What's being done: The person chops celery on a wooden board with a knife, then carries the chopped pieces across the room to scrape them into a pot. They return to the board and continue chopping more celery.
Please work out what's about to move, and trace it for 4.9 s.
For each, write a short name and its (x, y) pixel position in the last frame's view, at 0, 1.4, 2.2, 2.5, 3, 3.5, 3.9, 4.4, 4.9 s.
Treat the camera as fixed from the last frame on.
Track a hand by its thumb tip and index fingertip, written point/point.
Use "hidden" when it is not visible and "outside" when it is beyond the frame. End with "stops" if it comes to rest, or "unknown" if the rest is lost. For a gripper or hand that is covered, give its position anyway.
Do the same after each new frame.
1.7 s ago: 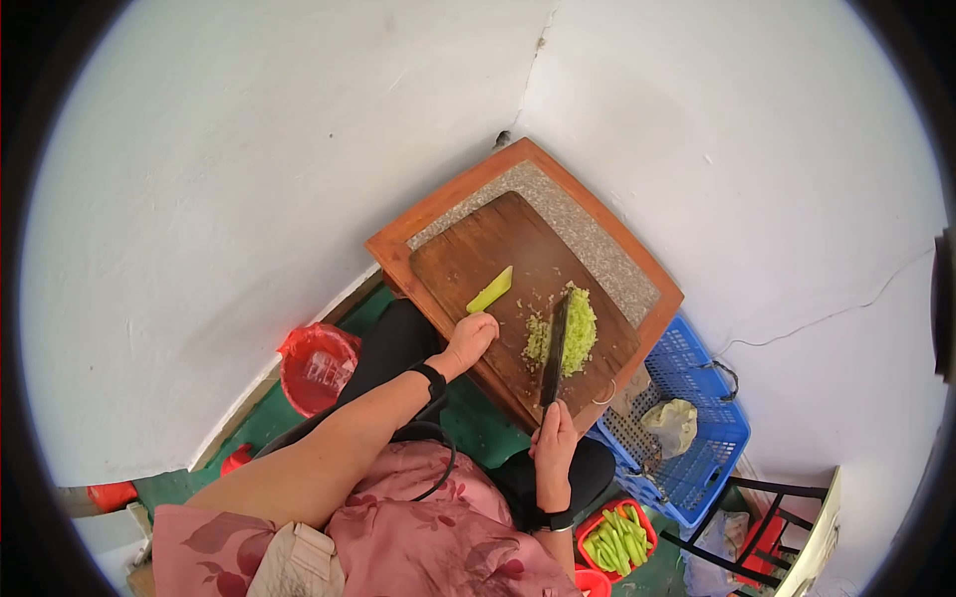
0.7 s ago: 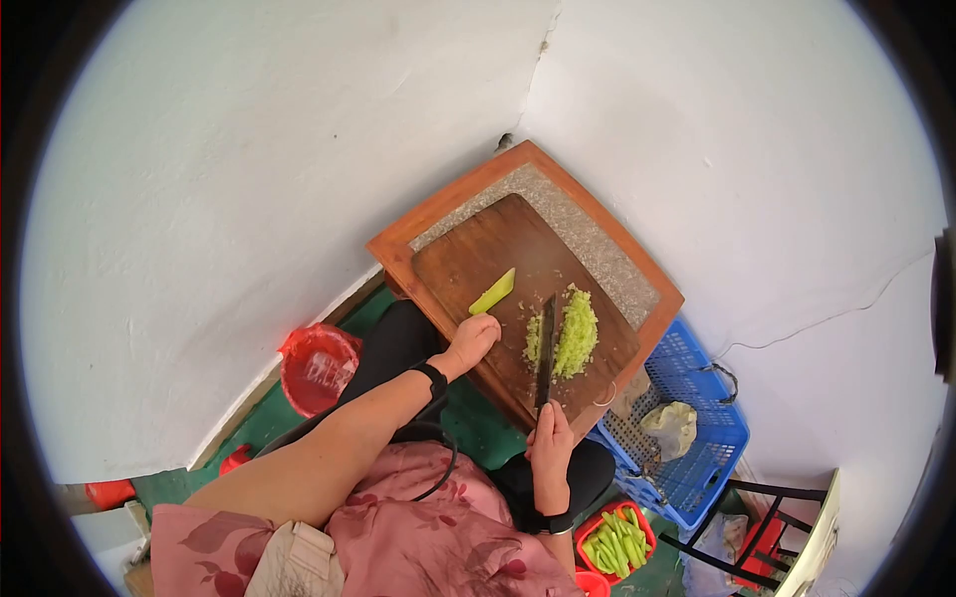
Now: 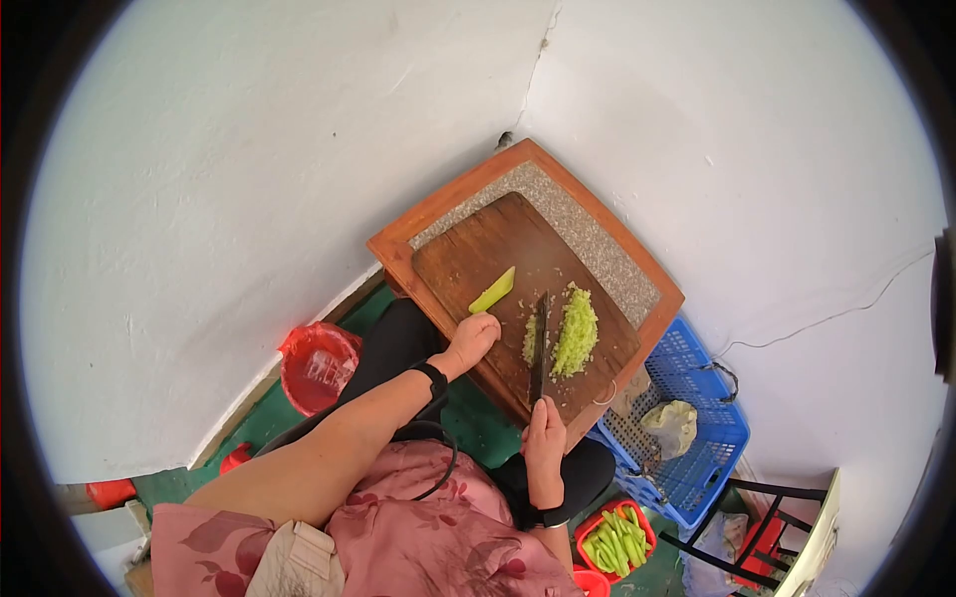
cleaver with patterned blade: (538, 355) (546, 356) (538, 354) (530, 352) (540, 351) (549, 356) (555, 356) (565, 364) (565, 383)
left hand: (494, 330)/(494, 337) (494, 330)/(495, 337) (494, 331)/(495, 338) (494, 331)/(495, 338) (494, 331)/(495, 338) (495, 331)/(495, 337) (495, 331)/(495, 337) (549, 366)/(548, 342) (560, 354)/(565, 335)
right hand: (542, 402)/(537, 396) (550, 402)/(541, 398) (541, 401)/(536, 394) (536, 398)/(533, 390) (541, 402)/(536, 394) (551, 402)/(544, 396) (558, 404)/(542, 403) (582, 414)/(559, 420) (585, 433)/(560, 438)

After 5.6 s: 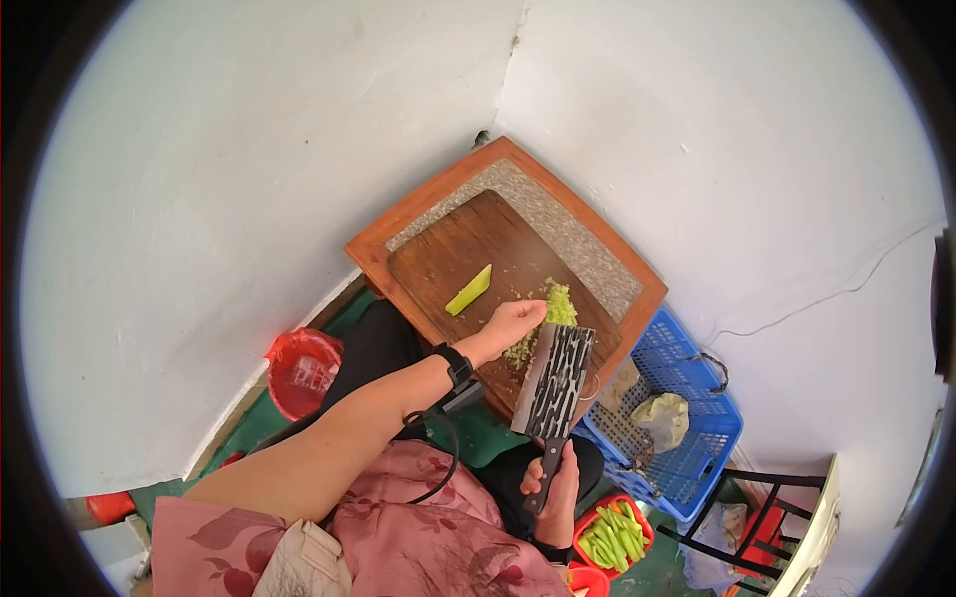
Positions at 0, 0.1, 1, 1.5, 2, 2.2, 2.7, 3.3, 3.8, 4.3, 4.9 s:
cleaver with patterned blade: (554, 390) (555, 387) (553, 388) (512, 367) (510, 343) (530, 338) (529, 327) (539, 373) (558, 387) (552, 393) (595, 408)
pile of chopped celery: (559, 310) (559, 310) (559, 310) (559, 310) (538, 327) (551, 325) stops
left hand: (544, 311)/(544, 306) (541, 315)/(541, 306) (533, 303)/(534, 300) (498, 282)/(498, 278) (500, 300)/(502, 297) (502, 310)/(503, 306) (510, 339)/(509, 319) (492, 342)/(499, 318) (475, 332)/(489, 315) (475, 329)/(488, 312) (493, 346)/(494, 314)
right hand: (571, 442)/(547, 451) (571, 439)/(546, 447) (567, 439)/(542, 448) (533, 410)/(517, 419) (525, 384)/(508, 394) (540, 379)/(523, 392) (538, 365)/(520, 377) (546, 431)/(545, 425) (576, 429)/(572, 425) (549, 438)/(556, 425) (576, 450)/(559, 450)

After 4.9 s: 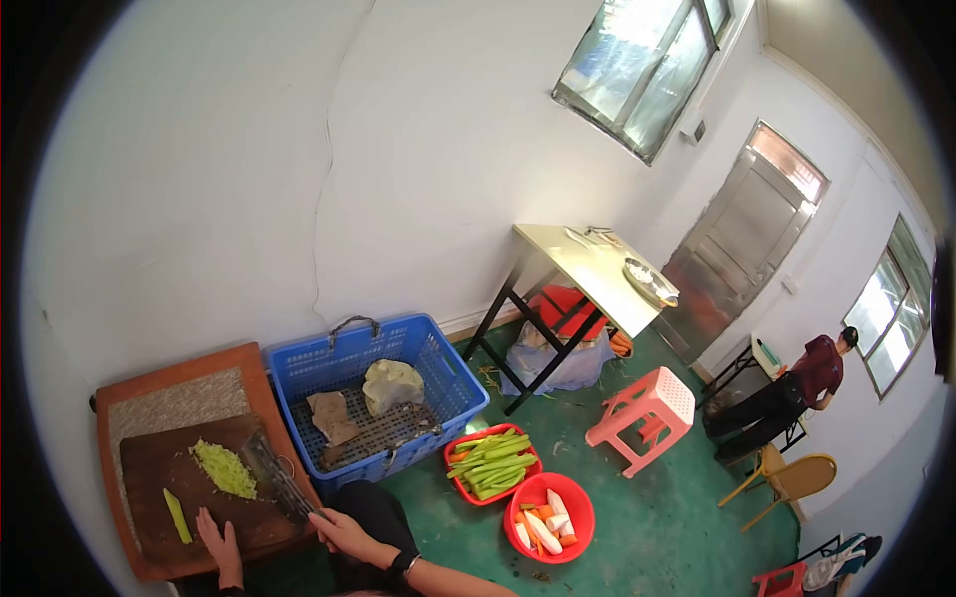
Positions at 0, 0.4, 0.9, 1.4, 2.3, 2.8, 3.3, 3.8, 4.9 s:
cleaver with patterned blade: (281, 482) (305, 477) (321, 481) (314, 480) (319, 478) (298, 479) (274, 475) (248, 470) (214, 445)
pile of chopped celery: (224, 469) (224, 469) (224, 469) (224, 469) (224, 469) (224, 469) (224, 469) (229, 467) (199, 439)
left hand: (226, 526)/(203, 509) (250, 532)/(202, 505) (261, 538)/(206, 505) (258, 532)/(207, 504) (248, 506)/(207, 482) (263, 521)/(210, 494) (255, 497)/(202, 468) (227, 455)/(189, 438) (209, 433)/(181, 409)
right hand: (311, 515)/(312, 525) (330, 506)/(328, 516) (346, 504)/(346, 516) (339, 505)/(341, 515) (345, 504)/(339, 512) (326, 510)/(329, 519) (297, 501)/(302, 512) (264, 496)/(271, 508) (234, 481)/(241, 499)

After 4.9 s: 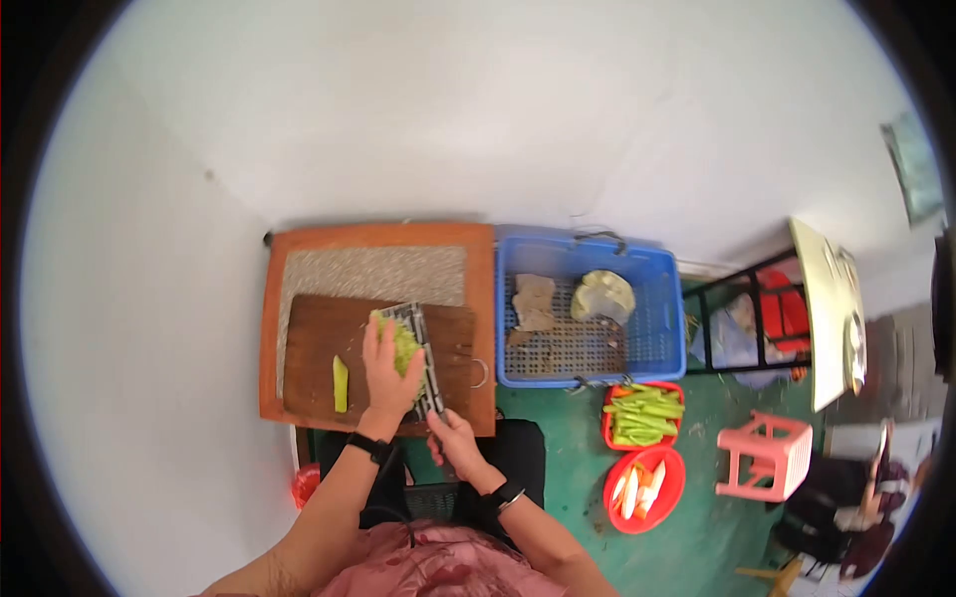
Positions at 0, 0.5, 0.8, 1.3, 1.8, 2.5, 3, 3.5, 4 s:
cleaver with patterned blade: (418, 366) (611, 378) (763, 426) (787, 552) outside outside hidden hidden hidden
pile of chopped celery: (400, 348) (588, 358) (751, 397) (789, 536) outside outside hidden hidden hidden
left hand: (417, 355)/(391, 324) (618, 372)/(616, 312) (762, 416)/(782, 370) (789, 548)/(812, 528) outside outside unknown
right hand: (429, 412)/(428, 425) (599, 459)/(574, 473) (736, 486)/(710, 493) (765, 574)/(752, 568) outside outside unknown

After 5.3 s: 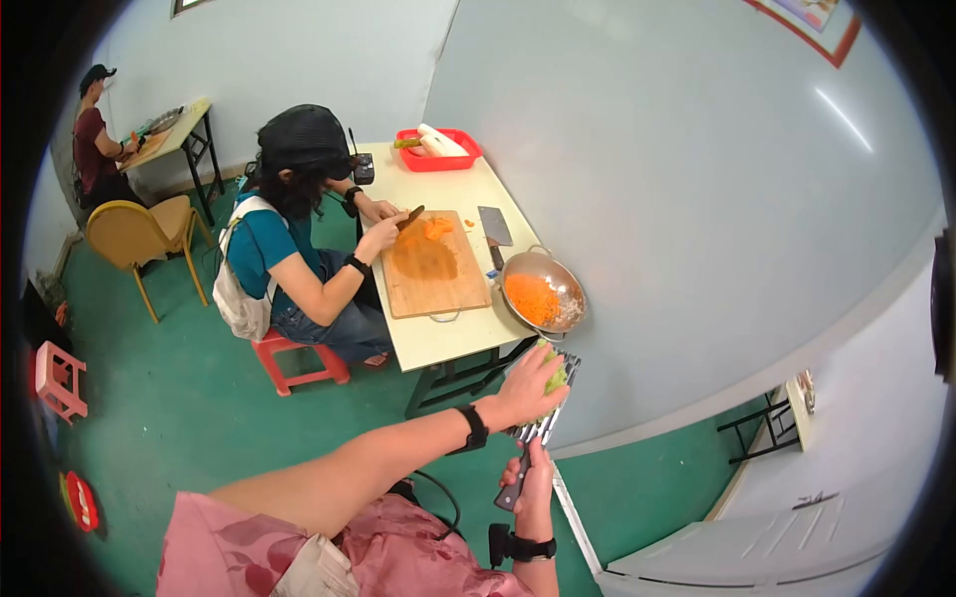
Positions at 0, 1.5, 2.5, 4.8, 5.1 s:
cleaver with patterned blade: (544, 409) (580, 285) (591, 273) hidden (509, 291)
pile of chopped celery: (551, 376) (536, 278) (535, 296) (535, 296) hidden
left hand: (564, 390)/(558, 358) (568, 281)/(558, 272) (595, 296)/(592, 278) unknown
right hand: (540, 438)/(520, 445) (591, 302)/(585, 315) (603, 293)/(595, 305) unknown

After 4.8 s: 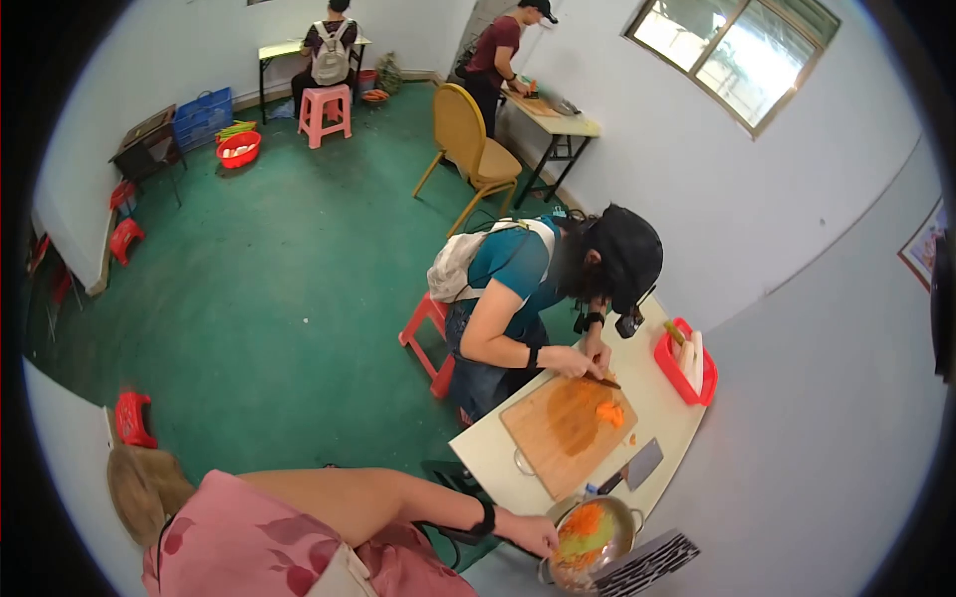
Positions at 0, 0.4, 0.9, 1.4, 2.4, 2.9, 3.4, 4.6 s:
cleaver with patterned blade: hidden (563, 516) (262, 217) (103, 200) (145, 108) (161, 86) (178, 73) (169, 73)

